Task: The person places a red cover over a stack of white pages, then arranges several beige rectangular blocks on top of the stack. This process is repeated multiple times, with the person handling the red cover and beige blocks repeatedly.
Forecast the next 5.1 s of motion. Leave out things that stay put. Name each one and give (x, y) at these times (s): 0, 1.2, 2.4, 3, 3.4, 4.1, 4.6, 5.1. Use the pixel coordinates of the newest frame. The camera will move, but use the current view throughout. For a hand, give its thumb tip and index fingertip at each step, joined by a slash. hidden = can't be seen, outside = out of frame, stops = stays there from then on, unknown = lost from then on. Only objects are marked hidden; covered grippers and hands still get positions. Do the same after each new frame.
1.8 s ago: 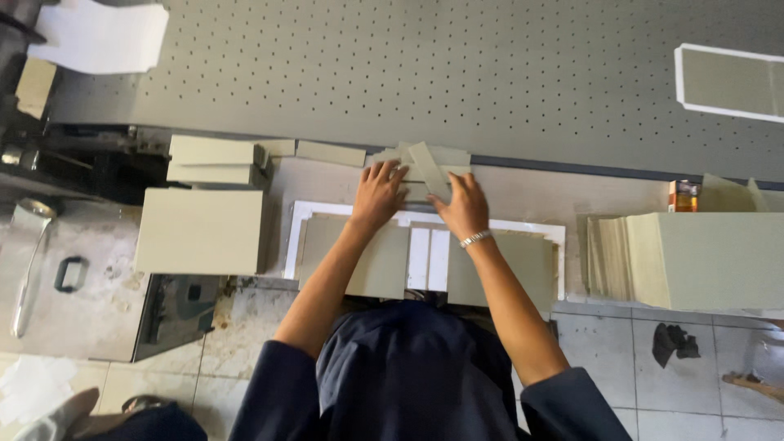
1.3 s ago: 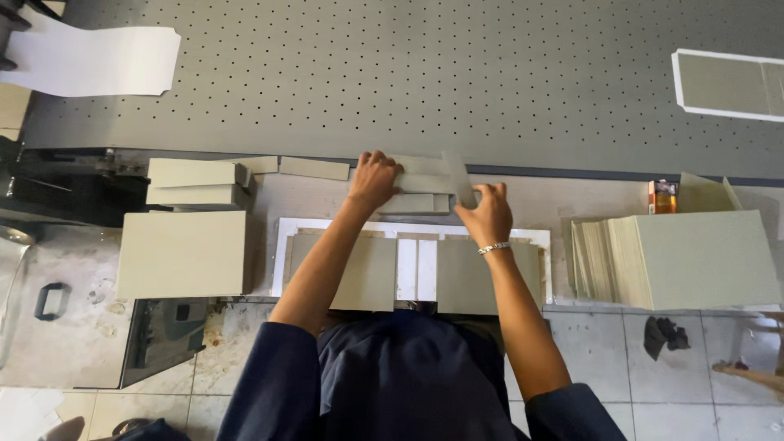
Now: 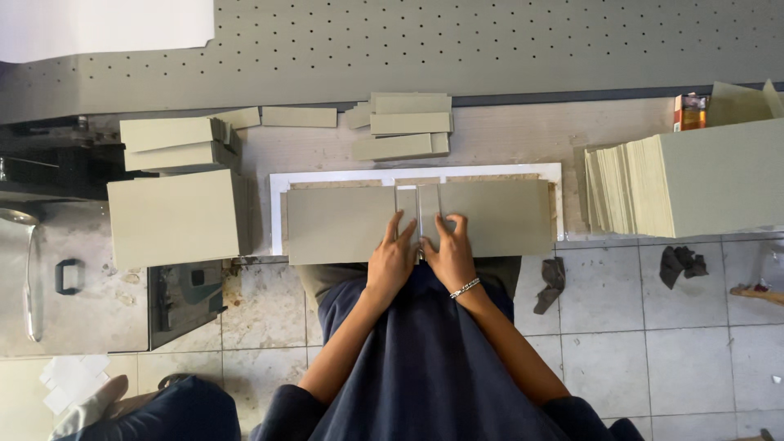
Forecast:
red cover sheet with white back: (98, 25) (98, 25) (98, 25) (98, 25) outside hidden hidden (442, 230)
left hand: (416, 248)/(416, 223) (409, 238)/(407, 207) (356, 190)/(323, 159) (353, 191)/(321, 162) (347, 200)/(321, 167) (328, 132)/(296, 86) (228, 171)/(230, 168) (270, 236)/(274, 220)
right hand: (424, 241)/(437, 216) (424, 230)/(426, 194) (472, 183)/(508, 143) (388, 60)/(383, 6) (399, 51)/(376, 21) outside outside (554, 199)/(550, 181)

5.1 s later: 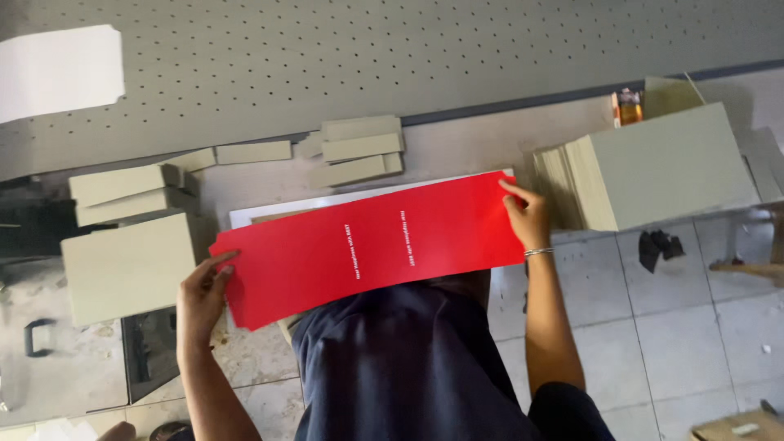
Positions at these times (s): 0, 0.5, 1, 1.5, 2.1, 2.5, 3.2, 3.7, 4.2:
red cover sheet with white back: (375, 245) (395, 242) (397, 237) (392, 239) (363, 249) (342, 257) (330, 262) (327, 264) (349, 252)
left hand: (229, 269)/(232, 253) (229, 259)/(230, 236) (233, 254)/(236, 233) (233, 253)/(237, 229) (243, 254)/(243, 229) (250, 250)/(249, 227) (249, 254)/(258, 225) (245, 257)/(255, 226) (368, 228)/(365, 203)

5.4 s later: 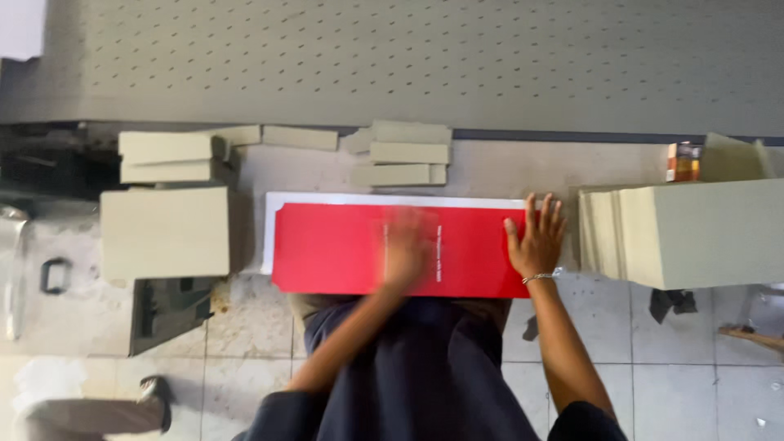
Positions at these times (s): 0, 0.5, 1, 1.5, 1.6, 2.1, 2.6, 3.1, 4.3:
red cover sheet with white back: (410, 250) (398, 261) (394, 268) (404, 263) (402, 262) (412, 178) (422, 17) (616, 40) (616, 40)
large beige cardboard panel: hidden hidden hidden hidden hidden (301, 190) (341, 10) (542, 42) (542, 42)
large beige cardboard panel: hidden hidden hidden hidden hidden (517, 194) (503, 19) (753, 45) (753, 45)
narrow beige cardboard strip: hidden hidden hidden hidden hidden (396, 184) (410, 15) (608, 40) (608, 40)
narrow beige cardboard strip: hidden hidden hidden hidden hidden (423, 184) (434, 18) (630, 40) (630, 40)
large beige cardboard panel: (723, 233) (723, 233) (723, 233) (723, 233) (723, 233) (723, 233) (723, 233) (723, 233) (555, 249)
left hand: (427, 241)/(423, 218) (326, 219)/(307, 191) (359, 245)/(346, 213) (396, 285)/(413, 277) (391, 281)/(407, 271) (261, 190)/(253, 173) (344, 73)/(312, 55) (350, 250)/(343, 232) (354, 261)/(348, 243)
right hand: (505, 220)/(530, 194) (444, 230)/(466, 200) (465, 247)/(491, 211) (431, 281)/(411, 265) (440, 274)/(420, 259) (561, 199)/(581, 190) (576, 38)/(596, 36) (486, 245)/(490, 231) (579, 292)/(542, 282)

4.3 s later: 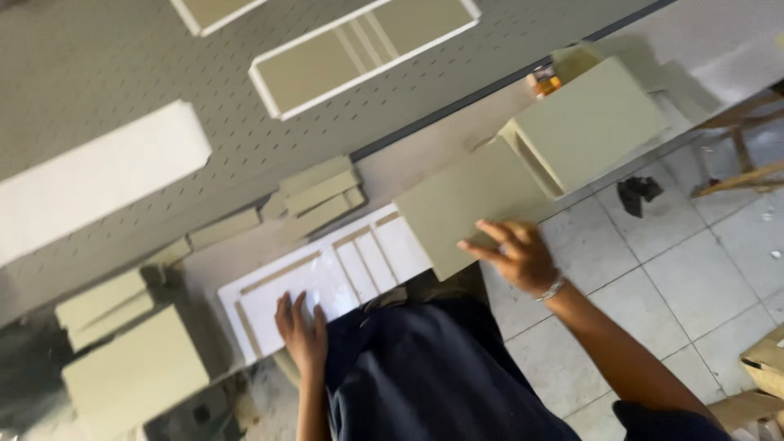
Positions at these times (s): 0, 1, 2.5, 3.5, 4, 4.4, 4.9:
large beige cardboard panel: (472, 206) (435, 228) stops
large beige cardboard panel: (137, 377) (137, 377) (301, 302) stops
narrow beige cardboard strip: hidden hidden hidden (328, 203) (330, 251) (349, 271) (355, 265)
narrow beige cardboard strip: hidden hidden hidden (318, 185) (355, 180) (330, 168) (388, 246)
left hand: (317, 304)/(304, 291) (200, 363)/(158, 334) (333, 326)/(340, 306) (305, 226)/(298, 206) (333, 277)/(315, 256) (366, 295)/(349, 273) (375, 288)/(359, 265)
right hand: (502, 232)/(465, 239) (440, 267)/(419, 260) (423, 286)/(417, 262) (349, 184)/(336, 169) (376, 203)/(376, 179) (349, 196)/(353, 172) (396, 275)/(391, 247)

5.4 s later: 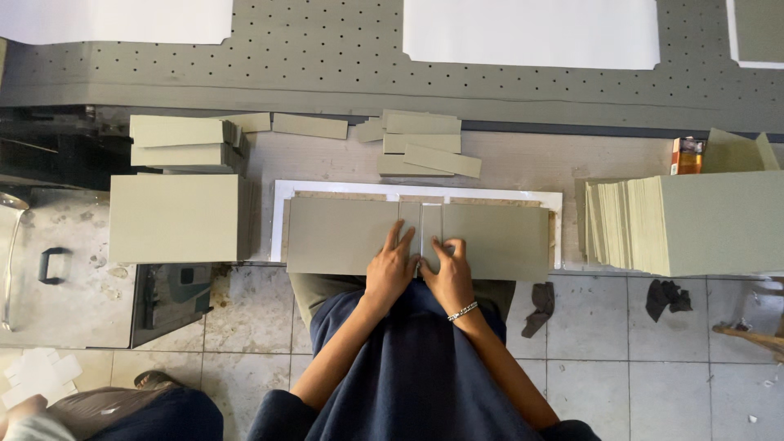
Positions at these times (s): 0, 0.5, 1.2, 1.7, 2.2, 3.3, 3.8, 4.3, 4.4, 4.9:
red cover sheet with white back: (530, 31) (530, 31) (530, 31) (530, 31) (530, 31) (653, 132) (484, 196) (453, 250) (453, 248) (453, 243)
left hand: (417, 260)/(414, 232) (411, 254)/(413, 231) (408, 237)/(410, 217) (385, 215)/(366, 184) (382, 209)/(355, 176) (436, 131)/(428, 149) (150, 180)/(171, 148) (266, 233)/(277, 209) (267, 228)/(279, 205) (271, 222)/(285, 198)
right hand: (422, 263)/(433, 239) (432, 247)/(436, 228) (429, 237)/(434, 208) (471, 217)/(514, 189) (524, 81)/(547, 55) (510, 201)/(537, 189) (572, 183)/(579, 171) (541, 237)/(547, 221) stops

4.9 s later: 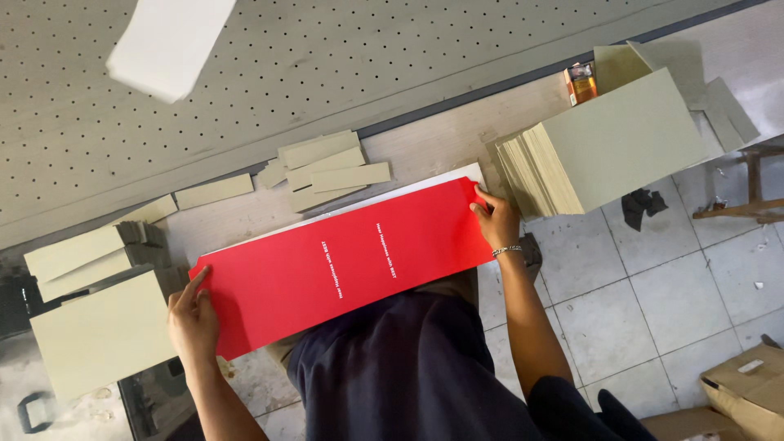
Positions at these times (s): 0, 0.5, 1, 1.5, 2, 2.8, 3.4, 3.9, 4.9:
left hand: (200, 298)/(205, 269) (208, 294)/(208, 268) (228, 292)/(224, 267) (225, 293)/(228, 263) (226, 292)/(230, 263) (279, 252)/(263, 242) (273, 261)/(238, 242) (272, 257)/(240, 239) (360, 297)/(368, 272)
right hand: (472, 205)/(475, 187) (472, 203)/(476, 186) (482, 196)/(487, 179) (478, 198)/(483, 180) (476, 200)/(481, 182) (472, 202)/(477, 187) (418, 201)/(426, 190) (428, 199)/(451, 166) (391, 281)/(365, 262)

